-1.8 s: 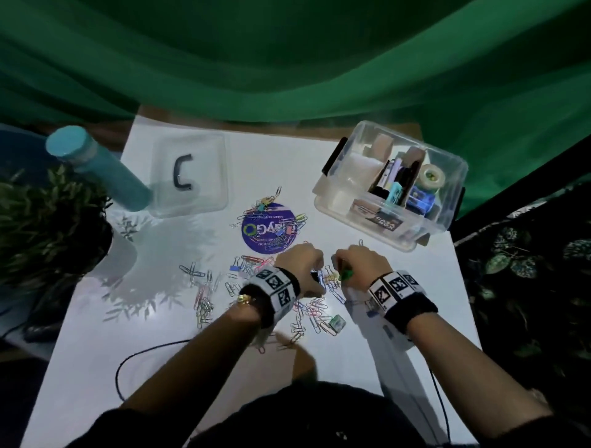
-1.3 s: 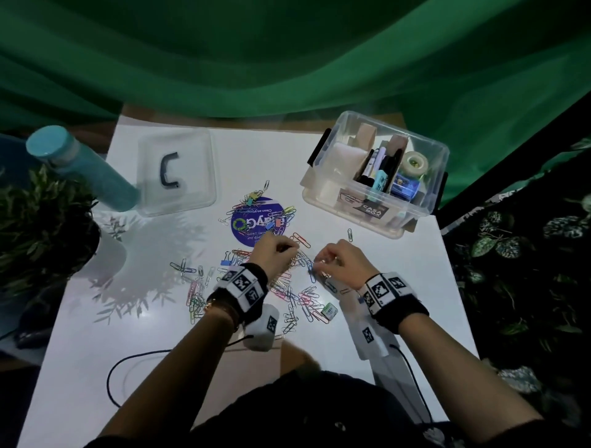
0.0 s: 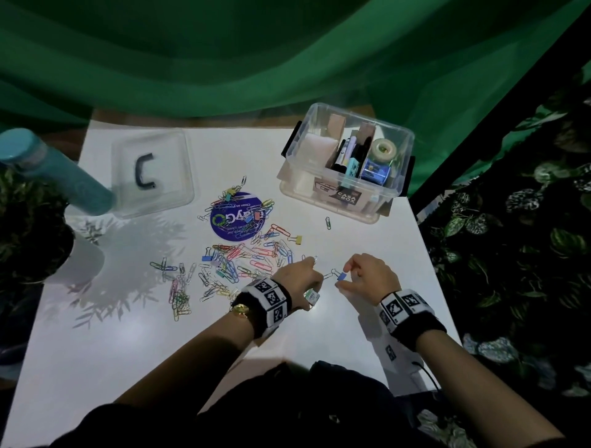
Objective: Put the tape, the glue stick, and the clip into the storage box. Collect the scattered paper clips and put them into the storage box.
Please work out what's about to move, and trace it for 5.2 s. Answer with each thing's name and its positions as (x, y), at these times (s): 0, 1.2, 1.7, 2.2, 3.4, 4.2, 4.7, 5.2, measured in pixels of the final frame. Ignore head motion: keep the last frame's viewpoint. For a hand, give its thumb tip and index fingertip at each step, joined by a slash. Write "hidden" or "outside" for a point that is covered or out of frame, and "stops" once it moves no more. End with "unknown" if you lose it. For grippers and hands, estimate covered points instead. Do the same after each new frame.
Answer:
green binder clip: hidden hidden (405, 240) (368, 169) hidden hidden hidden (317, 118)
blue binder clip: (341, 275) hidden (378, 235) (365, 160) hidden hidden hidden hidden
small green and white box: (311, 297) (378, 165) hidden hidden hidden hidden hidden hidden
left hand: (309, 308)/(315, 288) (384, 172)/(384, 158) (401, 151)/(386, 156) (307, 133)/(324, 144) (138, 236)/(146, 241) (322, 163)/(312, 109) (320, 163)/(307, 106) (319, 163)/(306, 110)
right hand: (340, 283)/(348, 273) (364, 243)/(366, 248) (375, 239)/(375, 236) (365, 156)/(344, 158) (289, 155)/(276, 151) (317, 128)/(317, 133) (316, 141)/(321, 144) (322, 133)/(326, 131)

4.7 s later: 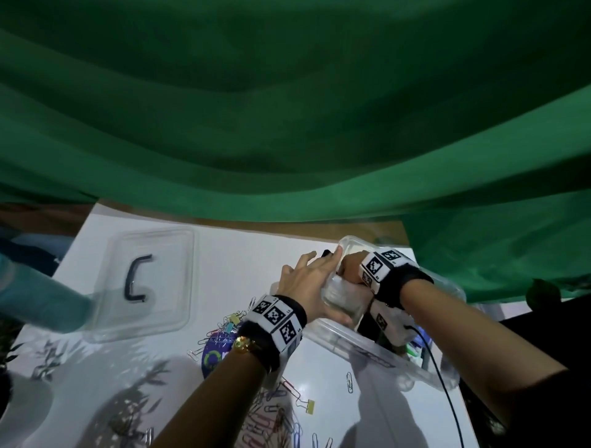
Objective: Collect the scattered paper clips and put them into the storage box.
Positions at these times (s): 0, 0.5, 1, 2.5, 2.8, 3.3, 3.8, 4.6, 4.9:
small yellow binder clip: hidden hidden hidden hidden (236, 321) (230, 320) hidden hidden (161, 403)
left hand: (351, 321)/(341, 244) (348, 316)/(339, 247) (344, 308)/(337, 306) (213, 346)/(225, 325) (226, 348)/(235, 332) (212, 334)/(223, 327) (242, 314)/(232, 302) (213, 354)/(212, 370) (172, 390)/(161, 411)
right hand: (343, 272)/(348, 273) (355, 279)/(361, 278) (423, 345)/(431, 342) (263, 374)/(257, 361) (268, 369)/(273, 359) (242, 385)/(258, 367) (249, 389)/(259, 373) (337, 384)/(324, 390) (357, 393)/(364, 411)

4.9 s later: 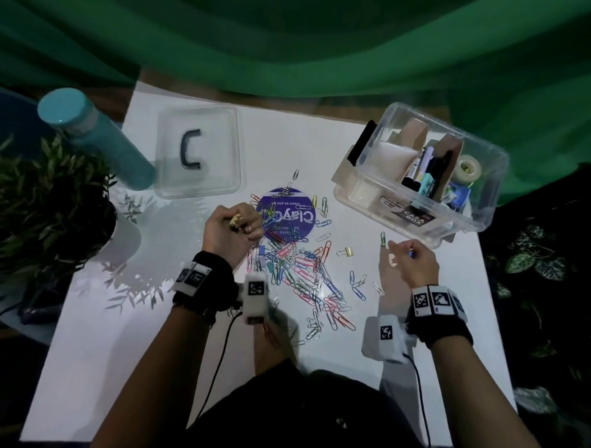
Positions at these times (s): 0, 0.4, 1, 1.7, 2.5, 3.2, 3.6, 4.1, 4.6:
yellow binder clip: (348, 251) (348, 251) (356, 249) hidden hidden hidden (367, 265) (370, 280) hidden
left hand: (243, 214)/(238, 224) (245, 227)/(247, 236) (269, 255)/(257, 244) (266, 260)/(253, 253) (249, 240)/(255, 251) (281, 265)/(258, 259) (270, 258)/(260, 269) (203, 241)/(200, 257) (208, 244)/(209, 258)
right hand: (391, 242)/(396, 254) (341, 260)/(345, 244) (353, 238)/(357, 249) (288, 261)/(292, 271) (277, 280)/(302, 272) (299, 271)/(306, 262) (359, 246)/(363, 254) (368, 259)/(377, 271) (317, 254)/(307, 252)

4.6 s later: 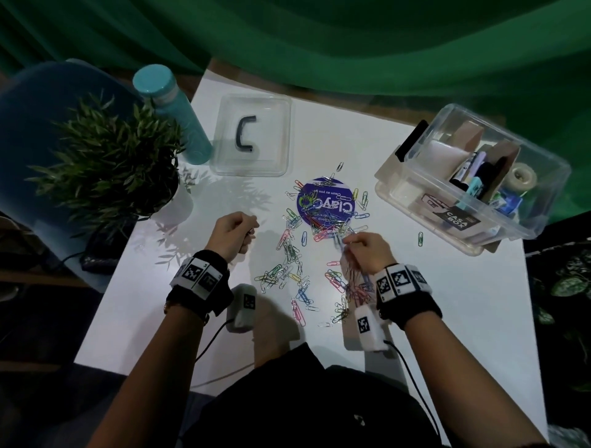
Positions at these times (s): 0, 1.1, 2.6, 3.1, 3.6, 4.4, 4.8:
bunch of colored paper clips: (319, 263) (319, 263) (319, 263) (326, 258) (322, 264) (332, 264) (328, 252)
left hand: (253, 218)/(253, 229) (439, 106)/(447, 107) (301, 288)/(288, 232) (311, 265)/(309, 228) (330, 232)/(330, 199) (335, 245)/(342, 221) (326, 274)/(323, 228)
right hand: (353, 243)/(343, 241) (514, 110)/(498, 121) (351, 294)/(369, 255) (355, 252)/(362, 240) (353, 234)/(361, 211) (359, 255)/(359, 230) (328, 284)/(343, 229)

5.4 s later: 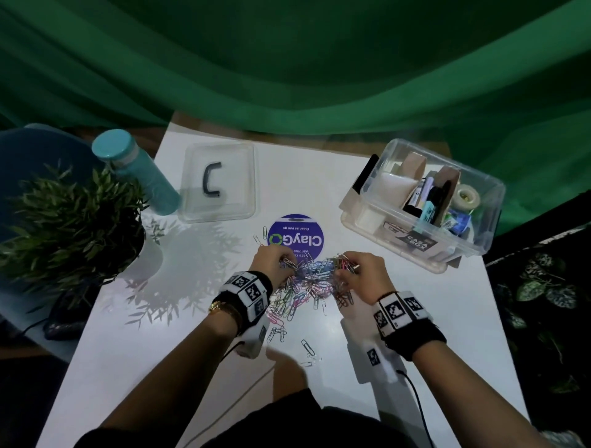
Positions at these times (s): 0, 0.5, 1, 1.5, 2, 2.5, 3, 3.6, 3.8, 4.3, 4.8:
bunch of colored paper clips: (314, 275) (395, 196) (403, 180) (392, 194) (382, 207) (372, 219) stops
small bunch of colored paper clips: (290, 264) (302, 255) (322, 233) (354, 177) hidden hidden hidden hidden hidden hidden hidden
bunch of colored paper clips: hidden (316, 291) (316, 291) (316, 291) (316, 291) (299, 290) (295, 291) (285, 296) (295, 303) (298, 297) (302, 291)
left hand: (292, 271)/(295, 266) (305, 262)/(303, 255) (319, 233)/(319, 227) (352, 181)/(352, 173) (395, 178)/(394, 169) (293, 262)/(296, 244) (285, 257)/(269, 230) (279, 347)/(273, 279) (276, 361)/(262, 276) (285, 322)/(281, 269) (290, 317)/(291, 275)
right hand: (336, 273)/(337, 270) (390, 192)/(387, 184) (395, 183)/(398, 175) (404, 179)/(403, 178) (448, 188)/(433, 182) (319, 275)/(312, 247) (311, 303)/(331, 270) (293, 305)/(293, 268) (310, 332)/(325, 265) (301, 315)/(319, 262) (302, 314)/(309, 276)

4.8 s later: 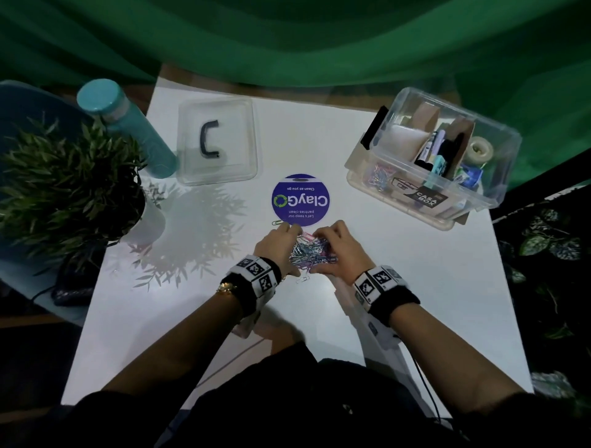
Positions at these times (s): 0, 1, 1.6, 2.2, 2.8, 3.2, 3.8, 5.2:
bunch of colored paper clips: (309, 251) (411, 126) hidden hidden hidden hidden hidden hidden
small bunch of colored paper clips: hidden (342, 187) (409, 124) hidden hidden hidden hidden hidden
left hand: (298, 276)/(297, 235) (346, 196)/(342, 187) (414, 131)/(411, 117) (297, 217)/(287, 194) (264, 297)/(253, 250) (307, 266)/(301, 238) (309, 264)/(301, 250) (403, 148)/(395, 133)
right hand: (311, 273)/(316, 236) (404, 127)/(402, 124) (451, 123)/(436, 124) (356, 225)/(353, 199) (348, 289)/(365, 242) (332, 253)/(332, 233) (315, 263)/(312, 248) (455, 141)/(440, 132)

